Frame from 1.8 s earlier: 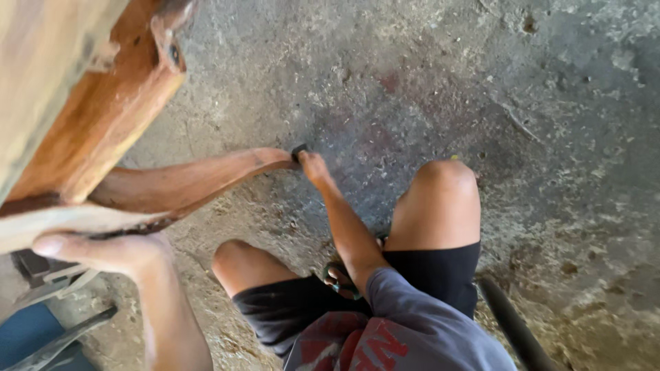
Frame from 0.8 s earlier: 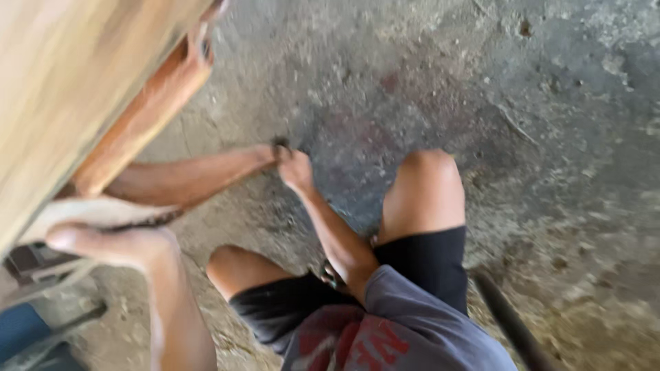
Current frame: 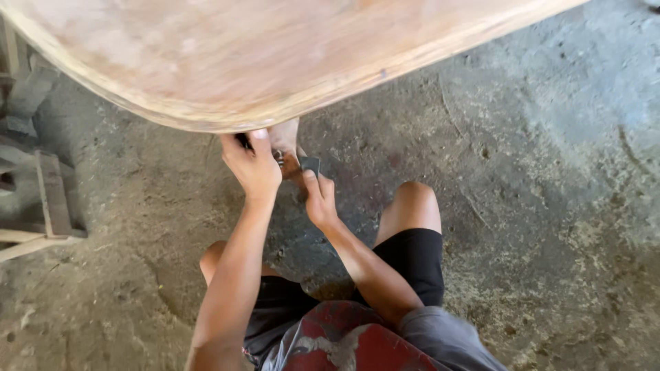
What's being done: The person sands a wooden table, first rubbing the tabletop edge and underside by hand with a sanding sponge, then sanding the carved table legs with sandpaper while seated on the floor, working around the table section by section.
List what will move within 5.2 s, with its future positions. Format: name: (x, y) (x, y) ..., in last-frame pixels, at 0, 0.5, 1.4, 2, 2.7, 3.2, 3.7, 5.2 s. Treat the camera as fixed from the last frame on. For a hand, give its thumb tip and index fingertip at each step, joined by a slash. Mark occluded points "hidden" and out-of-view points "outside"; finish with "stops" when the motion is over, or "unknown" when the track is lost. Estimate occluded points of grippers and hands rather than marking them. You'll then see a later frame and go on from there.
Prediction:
folded dark gray and yellow sandpaper: (309, 166) (328, 129) (296, 150) (259, 131) (290, 126) (307, 124) (404, 79) hidden
left hand: (257, 126)/(239, 113) (253, 123)/(250, 106) (246, 123)/(252, 105) (243, 123)/(249, 102) (237, 127)/(242, 109) (232, 132)/(236, 113) (228, 137)/(227, 112) (244, 130)/(249, 114)
right hand: (307, 160)/(300, 172) (323, 152)/(316, 154) (300, 162)/(298, 132) (285, 140)/(274, 116) (340, 106)/(341, 82) (331, 99)/(339, 82) (382, 99)/(409, 76) (323, 154)/(326, 128)

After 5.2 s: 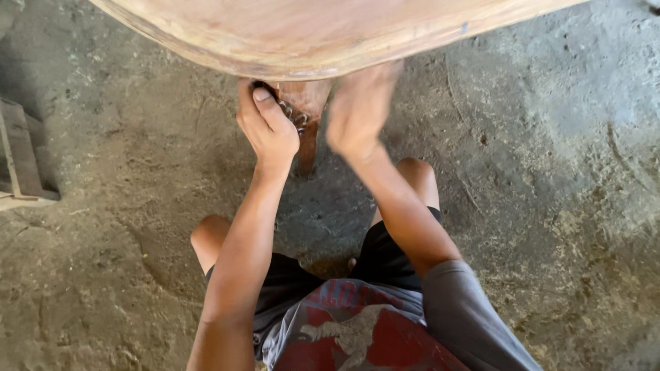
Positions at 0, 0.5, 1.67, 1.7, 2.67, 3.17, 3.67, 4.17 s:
folded dark gray and yellow sandpaper: hidden (327, 126) (423, 86) (413, 91) (416, 93) (405, 96) (399, 98) (456, 89)
left hand: (261, 87)/(264, 70) (260, 89)/(265, 71) outside outside outside outside unknown
right hand: (343, 122)/(352, 93) (340, 143)/(336, 123) (386, 99)/(389, 70) (382, 95)/(386, 64) (423, 83)/(428, 63) (420, 82)/(424, 63) (424, 78)/(431, 60) (449, 98)/(455, 62)

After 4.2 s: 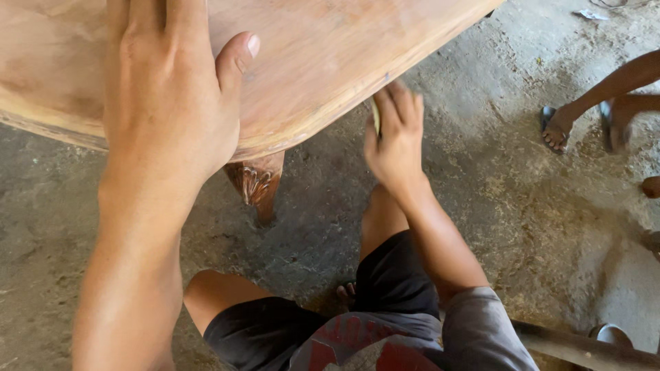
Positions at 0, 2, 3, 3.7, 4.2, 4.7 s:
folded dark gray and yellow sandpaper: (376, 115) (359, 135) (338, 150) (332, 150) (351, 146) (331, 151)
left hand: (250, 48)/outside (241, 36)/outside (230, 38)/(191, 2) unknown
right hand: (373, 123)/(368, 95) (351, 126)/(338, 116) (321, 142)/(311, 137) (324, 148)/(310, 141) (327, 138)/(316, 130) (320, 140)/(311, 132)

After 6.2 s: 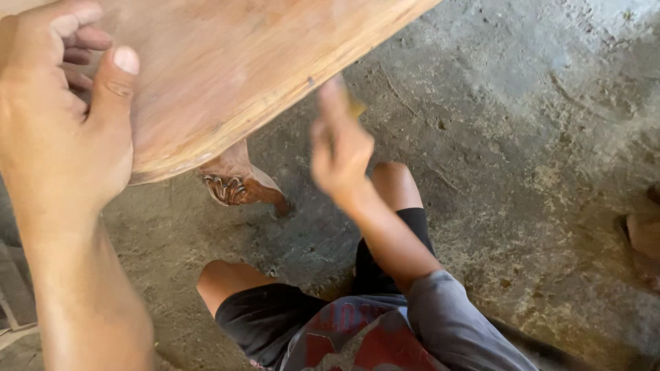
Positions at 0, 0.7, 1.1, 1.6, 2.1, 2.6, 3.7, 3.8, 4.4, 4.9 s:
folded dark gray and yellow sandpaper: (353, 106) (371, 97) (399, 78) (353, 87) (334, 154) (366, 212) (294, 122) (299, 118) (300, 121) (313, 166)
left hand: (115, 87)/(91, 47) (85, 97)/(71, 59) (77, 89)/(68, 68) (20, 116)/(57, 133) (150, 174)/(107, 169) (179, 166)/(181, 155) (200, 150)/(197, 140) (201, 149)/(198, 141) (205, 147)/(203, 141) (195, 153)/(194, 143)
right hand: (298, 123)/(294, 94) (344, 103)/(354, 75) (349, 81)/(350, 59) (324, 119)/(335, 91) (323, 157)/(321, 138) (367, 218)/(361, 205) (266, 118)/(265, 125) (270, 115)/(270, 120) (278, 109)/(278, 116) (300, 162)/(293, 150)

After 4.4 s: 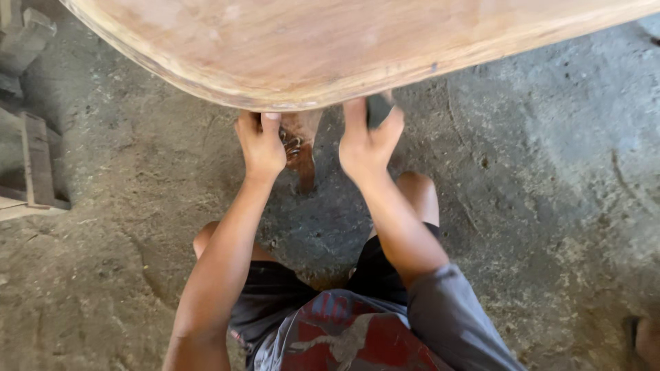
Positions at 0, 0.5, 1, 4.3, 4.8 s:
folded dark gray and yellow sandpaper: (377, 109) (371, 157) (360, 186) hidden hidden
left hand: (273, 102)/(270, 96) (262, 104)/(261, 94) (219, 123)/(224, 115) unknown
right hand: (361, 90)/(357, 97) (360, 149)/(357, 135) (360, 188)/(350, 176) (390, 77)/(388, 78) unknown

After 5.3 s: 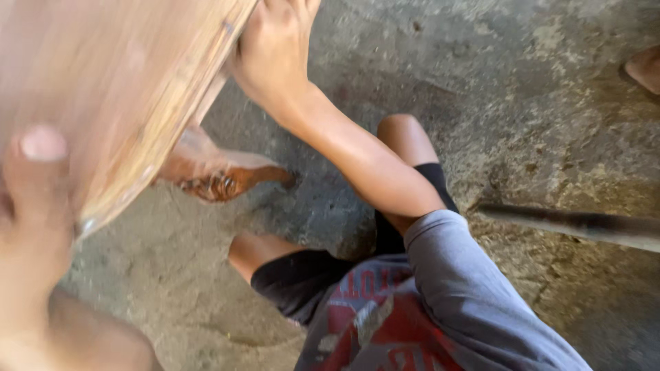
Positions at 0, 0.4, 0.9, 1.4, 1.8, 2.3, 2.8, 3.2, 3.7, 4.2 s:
folded dark gray and yellow sandpaper: hidden hidden hidden hidden hidden (314, 15) hidden hidden hidden (244, 52)
left hand: (78, 158)/outside (68, 136)/(5, 103) (86, 118)/outside (101, 115)/outside (91, 122)/outside (76, 88)/outside (78, 89)/outside (77, 92)/outside (76, 117)/outside (74, 117)/outside
right hand: (231, 39)/(237, 10) (236, 38)/(229, 10) (246, 51)/(238, 25) (256, 49)/(241, 36) (253, 49)/(241, 32) (290, 37)/outside (255, 57)/(246, 30) (228, 78)/(227, 37) (225, 75)/(226, 33) (247, 61)/(243, 32)

